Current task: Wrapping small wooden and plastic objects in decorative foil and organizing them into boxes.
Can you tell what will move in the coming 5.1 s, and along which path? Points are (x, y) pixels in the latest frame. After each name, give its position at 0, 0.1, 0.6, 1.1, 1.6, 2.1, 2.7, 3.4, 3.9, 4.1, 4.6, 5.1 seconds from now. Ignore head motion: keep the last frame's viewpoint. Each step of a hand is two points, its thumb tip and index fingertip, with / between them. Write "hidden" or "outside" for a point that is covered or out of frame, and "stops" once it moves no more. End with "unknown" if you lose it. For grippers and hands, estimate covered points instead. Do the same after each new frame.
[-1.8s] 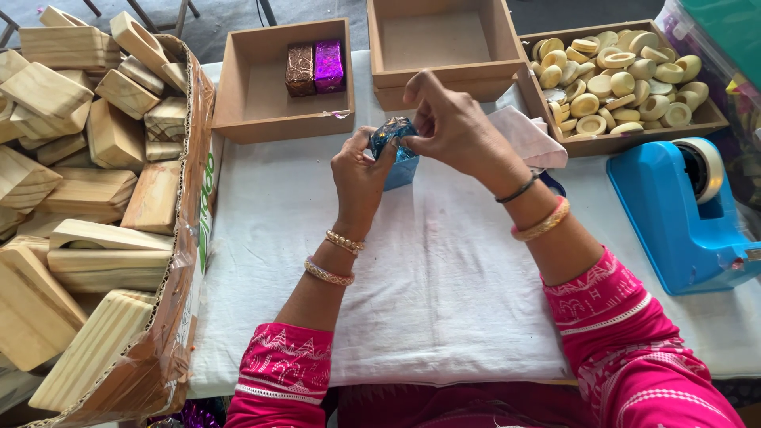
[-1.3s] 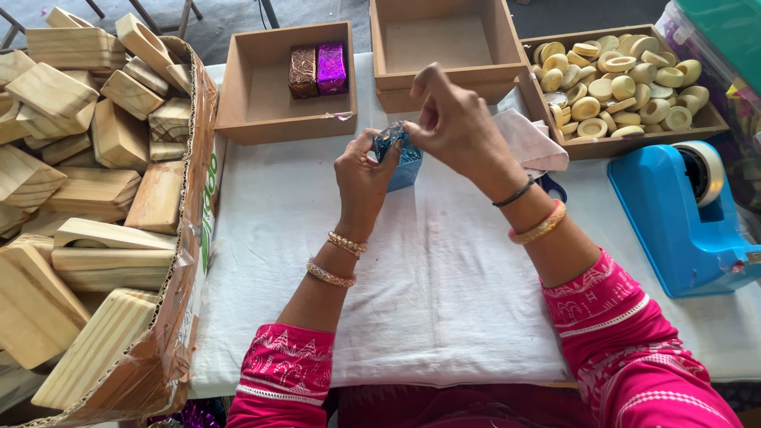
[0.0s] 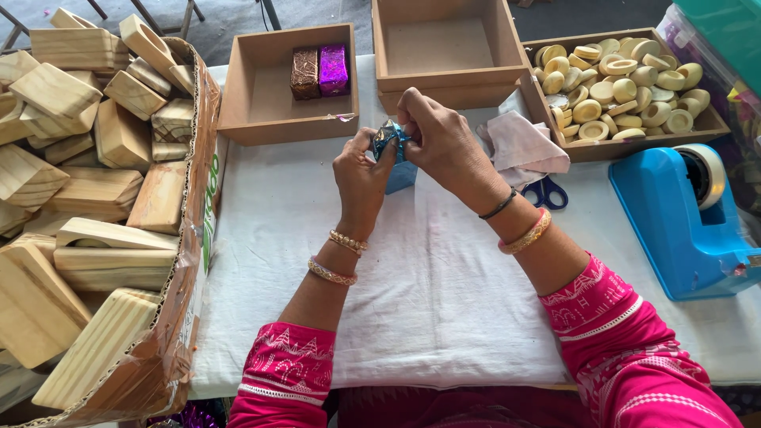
left hand: (396, 140)/(388, 137) (393, 139)/(385, 134) (381, 137)/(371, 132) (382, 145)/(378, 144) (395, 162)/(395, 143) (400, 168)/(401, 144) (404, 158)/(393, 146) (395, 154)/(392, 140) (393, 160)/(399, 146) (396, 157)/(396, 147) (389, 169)/(391, 139) (381, 171)/(390, 141)
right hand: (407, 139)/(410, 118) (403, 140)/(409, 121) (399, 148)/(404, 127) (395, 149)/(393, 127) (402, 136)/(403, 114) (392, 136)/(389, 125) (399, 142)/(398, 137) (407, 155)/(407, 146) (450, 111)/(437, 106) (531, 135)/(527, 125) outside (725, 216)/(729, 215)

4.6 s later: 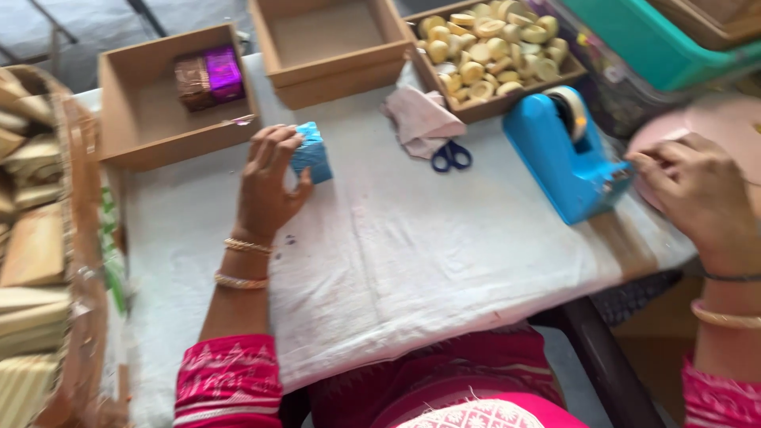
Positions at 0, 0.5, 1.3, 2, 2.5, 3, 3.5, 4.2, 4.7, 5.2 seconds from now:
blue foil-wrapped block: (310, 153) (319, 150) (320, 148) (305, 156) (303, 165) (305, 164) (300, 161) (274, 146) (224, 132) (160, 81)
piece of clear tape: hidden (599, 145) (613, 187) (453, 168) (306, 137) (311, 141) hidden hidden hidden hidden
left hand: (305, 168)/(299, 137) (297, 171)/(298, 139) (291, 170)/(294, 138) (302, 173)/(302, 147) (305, 176)/(302, 151) (307, 174)/(303, 153) (302, 177)/(296, 151) (256, 138)/(242, 131) (192, 144)/(187, 148) (135, 107)/(124, 121)
right hand: (642, 158)/(649, 163) (608, 155)/(612, 153) (623, 182)/(630, 182) (458, 170)/(465, 164) (306, 136)/(319, 133) (304, 141)/(321, 126) (329, 151)/(325, 128) (355, 108)/(341, 127) (337, 165)/(340, 165) (338, 172)/(343, 169)

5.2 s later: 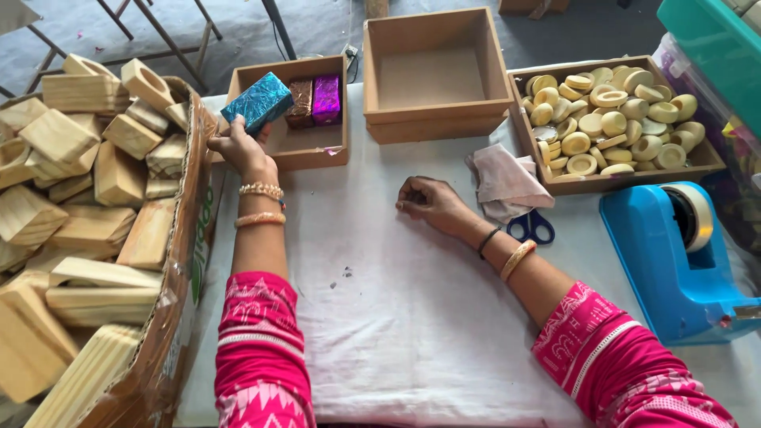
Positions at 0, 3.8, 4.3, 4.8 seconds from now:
right hand: (398, 207)/(403, 204) (468, 276)/(458, 252) (417, 322)/(403, 299) (389, 308)/(381, 292)

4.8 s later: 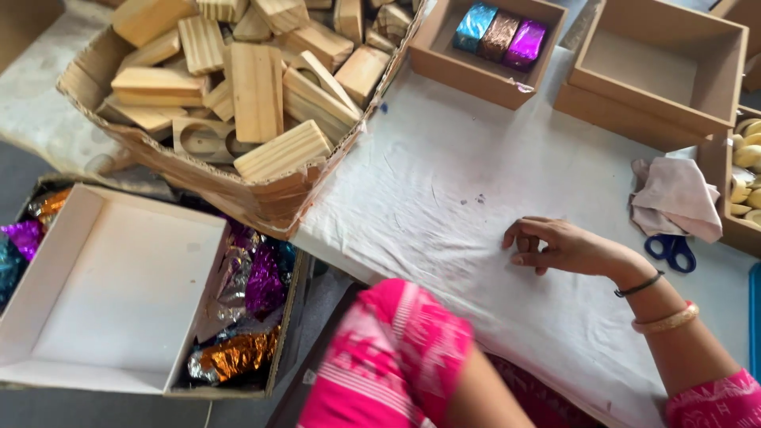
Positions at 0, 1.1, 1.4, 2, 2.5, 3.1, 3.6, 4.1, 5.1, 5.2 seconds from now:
wooden two-hole box with swivel lid: (321, 97) (321, 97) (321, 97) (326, 93) (327, 73) (484, 118) (560, 185) (561, 183) (569, 173) (557, 152)
flat rectangular wooden block: (257, 92) (234, 104) (228, 108) (222, 117) (216, 127) stops
left hand: outside (291, 97)/(286, 31) (279, 49)/(269, 31) (322, 89)/(293, 58) (319, 69)/(281, 36) (456, 139)/(402, 102) (550, 192)/(541, 169) (536, 187)/(558, 154) (549, 197)/(572, 188) (526, 159)/(537, 141)
right hand: (512, 259)/(503, 245) (497, 251)/(498, 245) (497, 250)/(497, 245) (498, 248)/(499, 244) (497, 244)/(496, 240) (512, 208)/(484, 200) (560, 185)/(564, 169) (579, 183)/(585, 157) (570, 188)/(550, 179) (568, 183)/(564, 177)

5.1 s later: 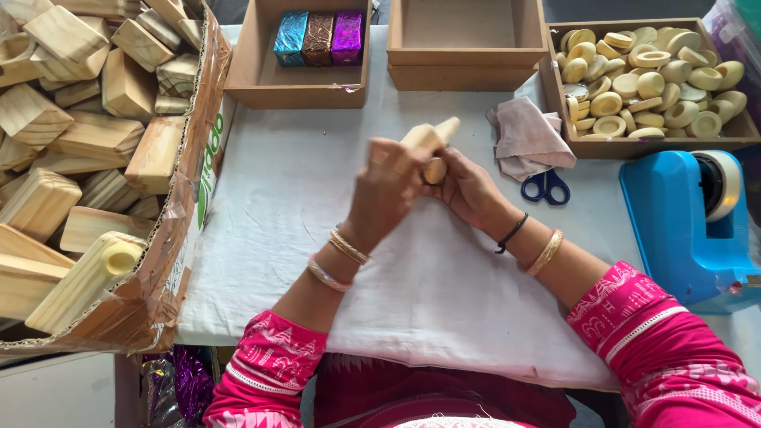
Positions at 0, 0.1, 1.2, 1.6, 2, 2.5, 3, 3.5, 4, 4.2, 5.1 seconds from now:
wooden two-hole box with swivel lid: (428, 145) (398, 138) (398, 162) stops
purple foil sheet: (193, 378) (193, 378) (193, 378) (200, 361) (167, 375) (315, 330) (427, 148) (437, 133) (436, 146) (434, 157) (439, 156)
left hand: (418, 176)/(430, 161) (382, 150)/(379, 132) (208, 412)/(214, 411) (233, 353)/(224, 351) (191, 372)/(193, 356) (299, 300)/(325, 308) (412, 145)/(415, 128) (405, 143)/(409, 139) (435, 164)/(422, 144) (426, 155)/(417, 145) (434, 156)/(429, 150)
right hand: (445, 152)/(426, 150) (440, 148)/(435, 143) (425, 201)/(414, 190) (429, 191)/(422, 182) (423, 195)/(415, 184) (387, 273)/(378, 251) (445, 155)/(450, 144) (483, 110)/(477, 118) (456, 144)/(452, 134) (455, 149)/(446, 133) (452, 153)/(442, 139)

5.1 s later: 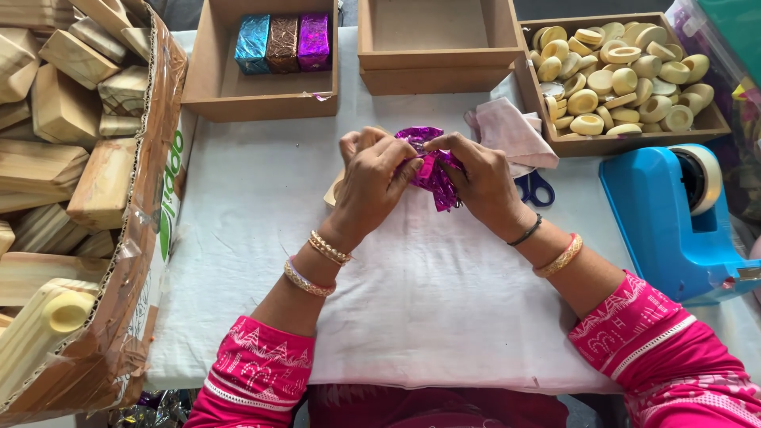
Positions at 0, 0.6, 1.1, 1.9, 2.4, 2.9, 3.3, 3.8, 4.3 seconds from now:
purple foil sheet: (430, 164) (433, 178) (433, 184) (417, 224) (421, 216) (421, 207) (421, 184) (445, 185) (451, 181)
left hand: (423, 162)/(417, 156) (421, 166)/(418, 164) (416, 173)/(416, 176) (417, 199)/(415, 194) (416, 193)/(416, 187) (410, 184)/(406, 187) (390, 168)/(389, 165) (406, 210)/(414, 208) (425, 216)/(414, 211)
right hand: (442, 159)/(431, 144) (432, 169)/(435, 147) (428, 174)/(436, 158) (432, 195)/(435, 201) (435, 205)/(435, 197) (438, 203)/(434, 197) (446, 176)/(444, 168) (456, 142)/(453, 141) (462, 147)/(455, 128)

